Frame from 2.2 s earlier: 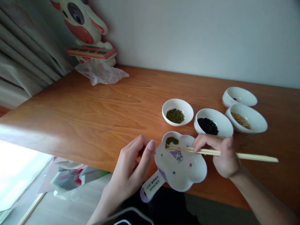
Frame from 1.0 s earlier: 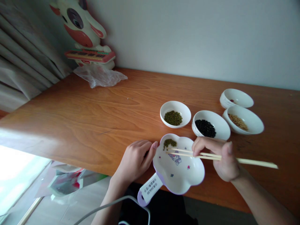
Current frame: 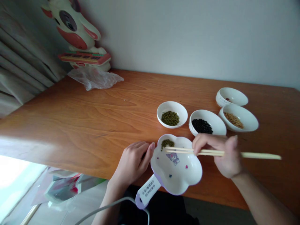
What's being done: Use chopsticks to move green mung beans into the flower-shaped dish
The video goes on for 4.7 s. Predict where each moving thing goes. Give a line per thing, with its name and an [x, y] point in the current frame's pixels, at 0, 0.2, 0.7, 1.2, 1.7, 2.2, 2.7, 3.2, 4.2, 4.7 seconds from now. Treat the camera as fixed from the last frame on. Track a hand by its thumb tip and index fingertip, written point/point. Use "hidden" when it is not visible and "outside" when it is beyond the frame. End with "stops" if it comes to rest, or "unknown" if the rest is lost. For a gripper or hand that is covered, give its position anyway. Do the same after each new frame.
pair of wooden chopsticks: [221, 154] [211, 155] [212, 153] [233, 147] [211, 154] [232, 147] [216, 151] [218, 151] [223, 150] [225, 149]
right hand: [240, 138]/[199, 157] [221, 143]/[189, 160] [223, 138]/[192, 158] [265, 132]/[208, 146] [221, 141]/[190, 157] [262, 130]/[207, 146] [227, 138]/[194, 155] [233, 137]/[195, 156] [233, 137]/[200, 154] [241, 133]/[202, 153]

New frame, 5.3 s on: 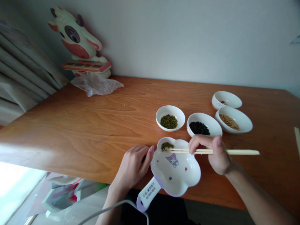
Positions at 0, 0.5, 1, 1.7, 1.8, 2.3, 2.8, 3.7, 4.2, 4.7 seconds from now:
pair of wooden chopsticks: [212, 151] [214, 149] [224, 145] [209, 152] [210, 151] [230, 140] [212, 151] [210, 151] [235, 145] [210, 154]
right hand: [219, 138]/[192, 157] [228, 133]/[196, 154] [244, 129]/[203, 146] [213, 140]/[190, 156] [215, 139]/[191, 156] [260, 125]/[211, 135] [222, 137]/[194, 153] [217, 138]/[191, 155] [268, 132]/[209, 141] [217, 142]/[189, 155]

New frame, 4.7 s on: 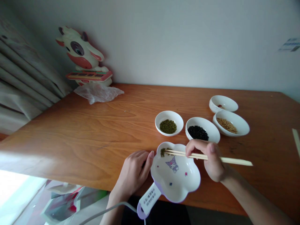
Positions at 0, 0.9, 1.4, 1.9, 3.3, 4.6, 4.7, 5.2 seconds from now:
pair of wooden chopsticks: [208, 157] [225, 148] [207, 155] [227, 148] [221, 150] [214, 156] [213, 156] [217, 153]
right hand: [213, 146]/[189, 160] [250, 133]/[202, 145] [212, 141]/[189, 158] [253, 130]/[204, 145] [241, 133]/[200, 150] [221, 142]/[195, 160] [220, 142]/[195, 161] [229, 140]/[199, 159]

